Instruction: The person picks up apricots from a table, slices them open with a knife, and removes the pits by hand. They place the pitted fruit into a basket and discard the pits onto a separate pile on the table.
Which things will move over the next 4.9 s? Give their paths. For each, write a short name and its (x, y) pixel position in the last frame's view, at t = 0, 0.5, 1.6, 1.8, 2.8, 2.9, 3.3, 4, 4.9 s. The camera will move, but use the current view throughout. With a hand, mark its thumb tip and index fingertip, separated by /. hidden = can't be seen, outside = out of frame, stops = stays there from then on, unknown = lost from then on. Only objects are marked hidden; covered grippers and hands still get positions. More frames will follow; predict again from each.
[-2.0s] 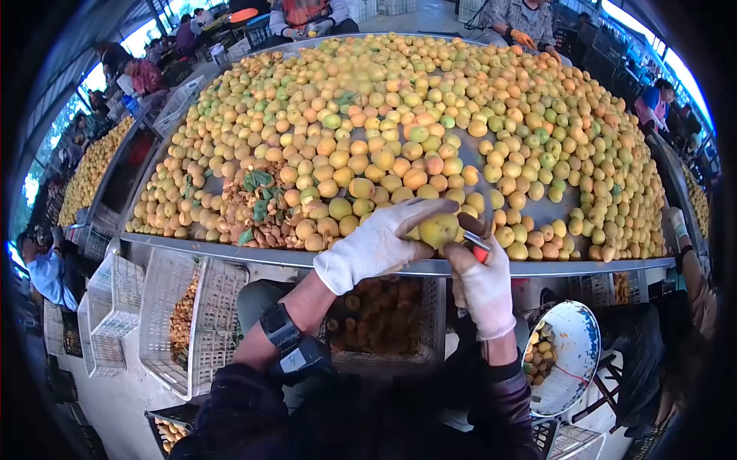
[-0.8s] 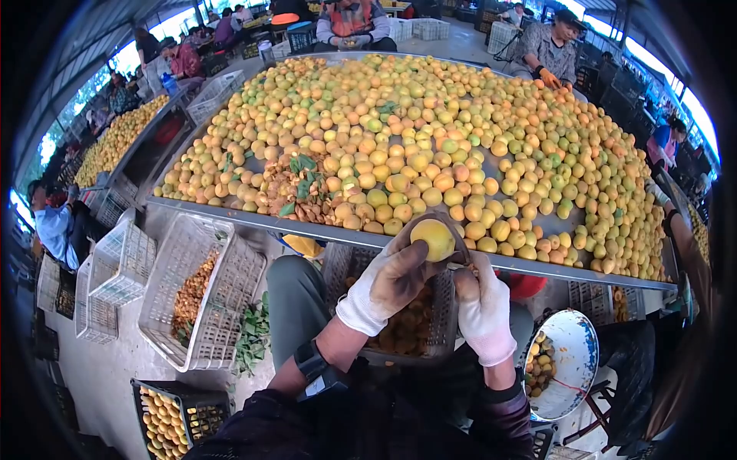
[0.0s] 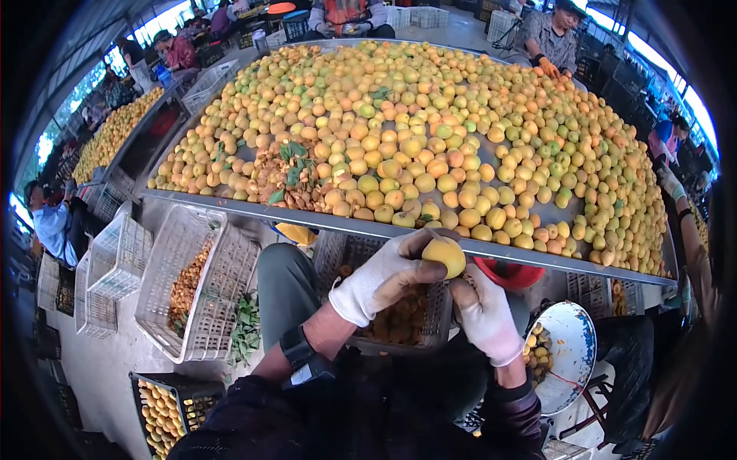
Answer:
curved knife with red handle: (461, 274) (461, 271) (556, 240) (535, 225) (494, 239) (490, 256) (496, 248) (494, 234) (484, 217)
yellow-green apricot: (443, 258) (449, 257) (446, 281) (440, 279) (421, 275) (417, 277) (397, 250) (423, 267) (416, 259)
left hand: (445, 272)/(458, 243) (450, 272)/(459, 239) (431, 256)/(457, 267) (425, 256)/(452, 264) (416, 242)/(428, 247) (408, 238)/(424, 247) (373, 228)/(407, 235) (408, 240)/(424, 249) (404, 234)/(418, 248)
right hand: (454, 284)/(453, 281) (458, 284)/(444, 281) (557, 233)/(524, 207) (548, 228)/(512, 209) (494, 232)/(451, 243) (465, 252)/(455, 242) (505, 243)/(468, 253) (473, 207)/(463, 219) (475, 197)/(458, 213)

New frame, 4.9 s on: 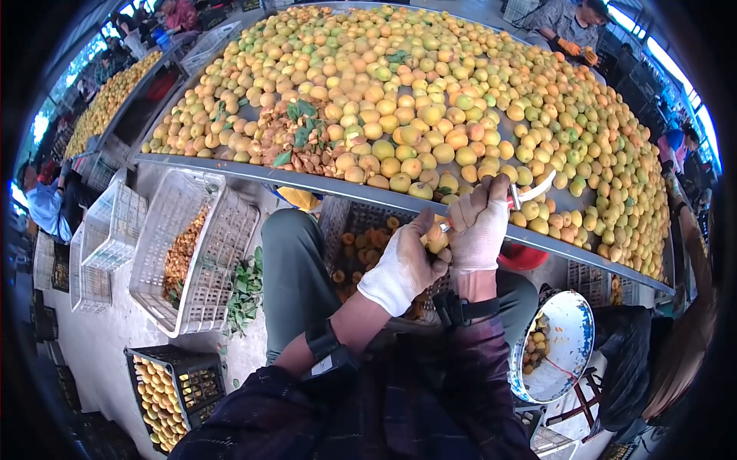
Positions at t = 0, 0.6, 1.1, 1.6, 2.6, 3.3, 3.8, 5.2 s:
curved knife with red handle: (515, 199) (494, 194) (482, 191) (480, 243) (460, 239) (456, 249) (491, 249) (476, 248)
yellow-green apricot: (436, 236) (457, 199) hidden hidden hidden hidden hidden hidden
left hand: (425, 208)/(438, 223) (439, 222)/(446, 201) (445, 201)/(439, 201) (371, 167)/(355, 145) (325, 126)/(324, 107) (265, 118)/(271, 105) (389, 137)/(393, 126) (424, 191)/(464, 191)
right hand: (507, 176)/(488, 191) (456, 193)/(452, 195) (463, 186)/(473, 188) (455, 244)/(451, 241) (436, 243)/(435, 232) (427, 255)/(428, 244) (465, 245)/(460, 240) (462, 261)/(474, 239)

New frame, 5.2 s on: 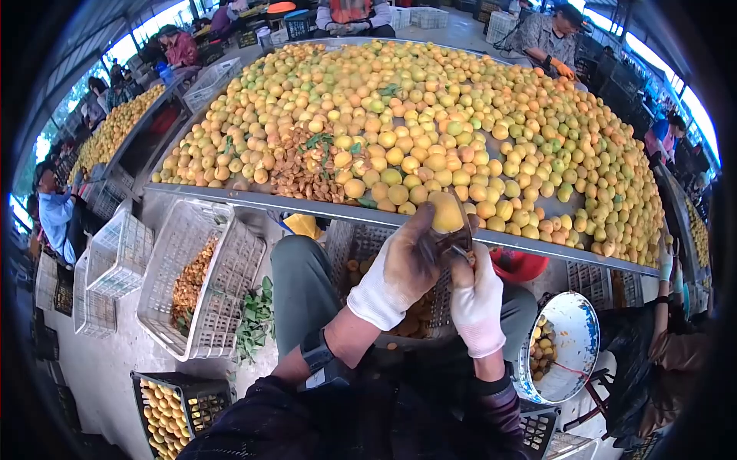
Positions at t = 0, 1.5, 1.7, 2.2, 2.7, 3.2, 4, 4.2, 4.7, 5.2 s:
curved knife with red handle: (466, 247) (475, 267) (481, 277) (478, 292) (569, 231) (528, 211) (495, 235) (504, 227) (508, 243) (479, 233)
yellow apricot: (444, 213) (466, 245) (466, 259) (454, 270) (462, 274) (446, 263) (409, 253) (428, 260) (446, 272) (448, 242)
left hand: (417, 202)/(452, 200) (462, 246)/(474, 235) (471, 271)/(480, 249) (459, 294)/(467, 274) (452, 253)/(472, 266) (443, 252)/(459, 246) (394, 240)/(415, 249) (413, 239)/(433, 253) (435, 254)/(447, 265) (434, 249)/(437, 242)
right hand: (456, 259)/(464, 240) (470, 273)/(455, 276) (472, 283)/(464, 281) (465, 309)/(466, 297) (579, 230)/(536, 210) (544, 213)/(508, 193) (479, 217)/(461, 221) (486, 203)/(470, 204) (514, 224)/(493, 224) (449, 241)/(451, 233)

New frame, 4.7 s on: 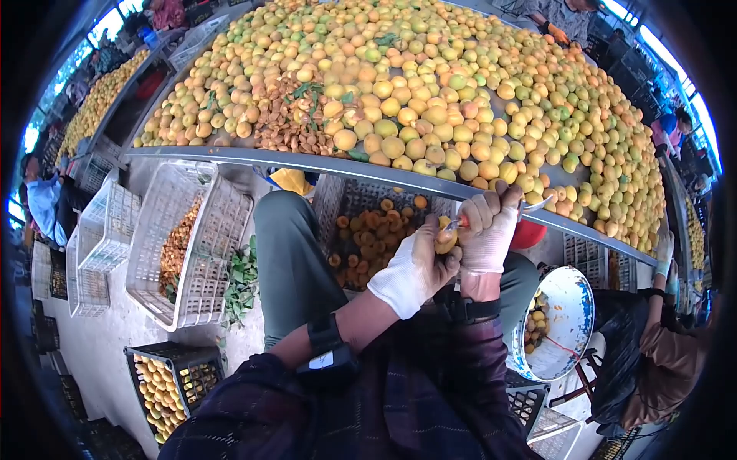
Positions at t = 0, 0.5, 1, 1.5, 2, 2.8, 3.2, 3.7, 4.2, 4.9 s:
curved knife with red handle: (516, 210) (484, 196) (466, 219) (474, 185) (493, 212) (473, 237) (477, 239) (473, 251) (474, 262) (571, 222)
yellow apricot: (444, 236) (449, 203) hidden hidden hidden hidden hidden hidden hidden hidden
small yellow apricot: hidden hidden hidden (421, 149) (453, 204) (456, 213) (464, 220) (466, 228) (461, 239) (446, 247)
left hand: (432, 216)/(446, 228) (434, 210)/(436, 203) (358, 134)/(353, 106) (425, 169)/(431, 141) (450, 236)/(455, 181) (439, 208)/(465, 205) (451, 221)/(466, 209) (455, 228)/(477, 216) (469, 251)/(476, 240) (448, 234)/(462, 234)
right hand: (523, 190)/(500, 187) (450, 202)/(452, 194) (446, 226)/(450, 218) (463, 197)/(465, 176) (460, 212)/(445, 219) (462, 252)/(471, 233) (467, 247)/(467, 239) (461, 258)/(459, 247) (466, 269)/(454, 265) (582, 220)/(542, 204)

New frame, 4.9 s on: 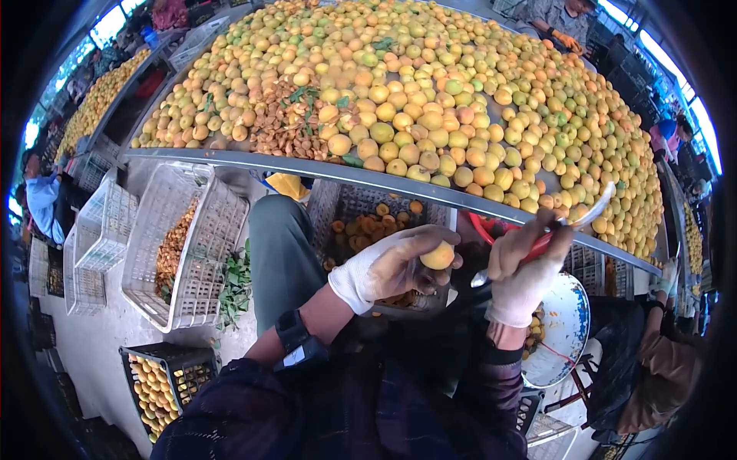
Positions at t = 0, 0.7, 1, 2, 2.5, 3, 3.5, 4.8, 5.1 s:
curved knife with red handle: (564, 230) (521, 189) (514, 187) (475, 199) (498, 202) (565, 236) (560, 249) (512, 220) (497, 220)
small yellow apricot: (436, 254) (431, 254) (426, 239) (411, 227) (392, 214) hidden hidden hidden hidden
yellow-orange apricot: hidden hidden hidden hidden hidden hidden hidden (476, 210) (458, 211)
left hand: (439, 241)/(454, 241) (421, 225)/(441, 245) (419, 208)/(434, 221) (402, 209)/(414, 223) (399, 223)/(402, 209) (354, 171)/(351, 148) (474, 163)/(484, 146) (442, 189)/(460, 182) (439, 200)/(462, 194)
right hand: (575, 229)/(534, 212) (521, 188)/(484, 181) (510, 175)/(473, 162) (453, 168)/(447, 171) (476, 189)/(461, 197) (543, 224)/(533, 215) (551, 241)/(538, 228) (493, 224)/(465, 219) (496, 219)/(454, 250)

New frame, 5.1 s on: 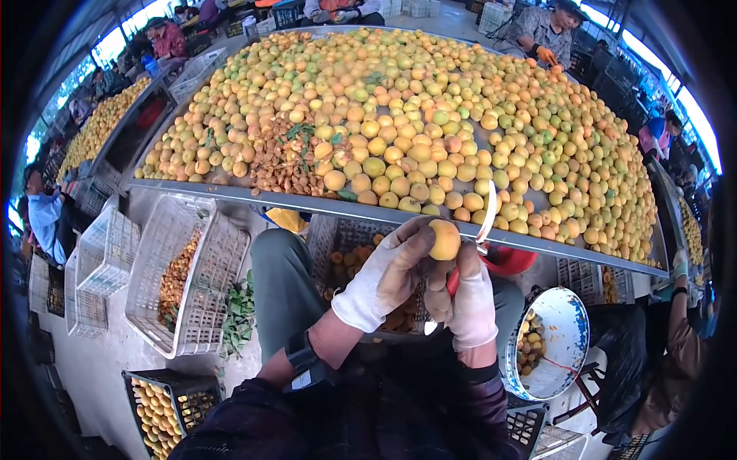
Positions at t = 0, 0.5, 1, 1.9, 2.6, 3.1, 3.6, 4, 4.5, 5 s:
curved knife with red handle: (479, 244) (449, 256) (453, 263) (467, 276) (460, 293) (561, 234) (499, 214) (504, 224) (475, 234) (479, 219)
yellow-orange apricot: (442, 239) (432, 230) (438, 238) (460, 258) (445, 272) (436, 270) (423, 272) (423, 267) (408, 279) (403, 245)
left hand: (423, 231)/(446, 223) (406, 221)/(437, 224) (416, 224)/(447, 230) (447, 260)/(469, 251) (446, 284)/(452, 262) (429, 249)/(447, 262) (415, 254)/(432, 254) (422, 259)/(433, 249) (391, 246)/(411, 260) (388, 230)/(405, 238)
right hand: (478, 244)/(441, 274) (436, 270)/(447, 257) (440, 274)/(448, 269) (461, 283)/(446, 278) (444, 305)/(446, 294) (565, 233)/(521, 215) (491, 211)/(464, 206) (501, 218)/(465, 209) (467, 219)/(435, 232) (451, 195)/(440, 199)

